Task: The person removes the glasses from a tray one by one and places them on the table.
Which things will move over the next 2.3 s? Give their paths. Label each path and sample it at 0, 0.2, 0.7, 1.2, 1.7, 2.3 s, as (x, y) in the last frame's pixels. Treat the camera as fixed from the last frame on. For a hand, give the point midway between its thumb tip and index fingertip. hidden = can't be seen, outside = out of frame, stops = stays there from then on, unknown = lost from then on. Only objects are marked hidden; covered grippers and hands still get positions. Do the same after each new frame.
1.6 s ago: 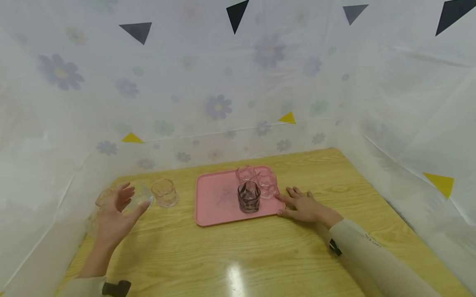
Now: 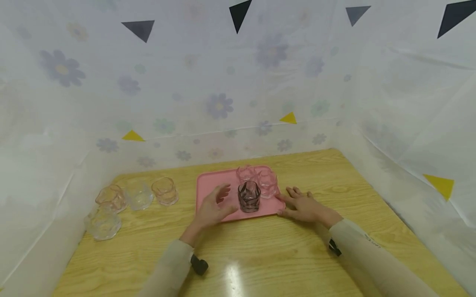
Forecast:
dark smoky glass cup: (249, 196) (249, 196) (249, 196) (249, 196) (249, 196) (234, 192)
left hand: (236, 195) (241, 194) (248, 194) (254, 193) (253, 193) (238, 190)

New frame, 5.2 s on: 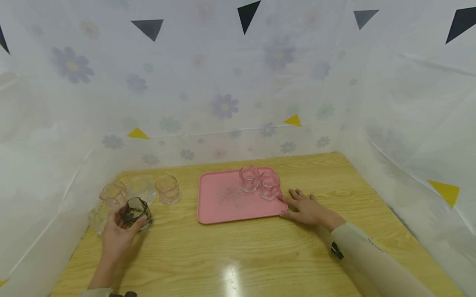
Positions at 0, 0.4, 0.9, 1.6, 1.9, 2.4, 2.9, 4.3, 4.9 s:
left hand: (136, 211) (134, 212) (135, 213) (133, 212) (131, 210) (145, 197) (193, 188) (247, 175) (252, 174)

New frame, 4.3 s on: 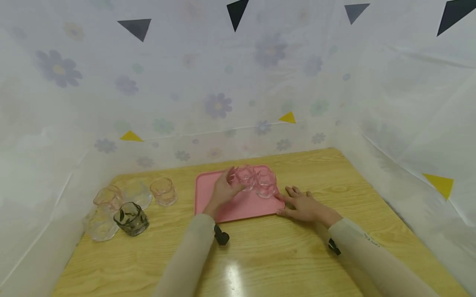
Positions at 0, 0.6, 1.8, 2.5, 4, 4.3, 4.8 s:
clear pink glass cup: (245, 177) (245, 178) (226, 182) (199, 191) (163, 209) stops
left hand: (242, 175) (247, 174) (230, 179) (202, 189) (167, 208) stops

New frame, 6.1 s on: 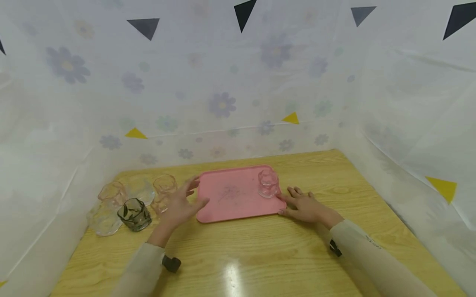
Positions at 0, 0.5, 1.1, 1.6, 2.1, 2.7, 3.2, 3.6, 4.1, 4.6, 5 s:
clear pink glass cup: (269, 184) (269, 184) (269, 184) (269, 184) (268, 184) (267, 184) (255, 186) (234, 191) (212, 200) (194, 211) (184, 222)
left hand: (207, 187) (237, 182) (260, 179) (269, 181) (271, 180) (272, 180) (261, 185) (239, 190) (219, 199) (199, 209) (188, 221)

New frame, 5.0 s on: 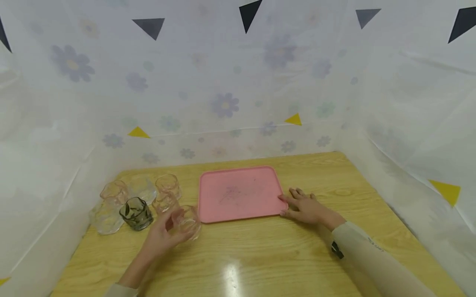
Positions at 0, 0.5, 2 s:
clear pink glass cup: (186, 222) (162, 234) (127, 243)
left hand: (190, 221) (166, 233) (129, 240)

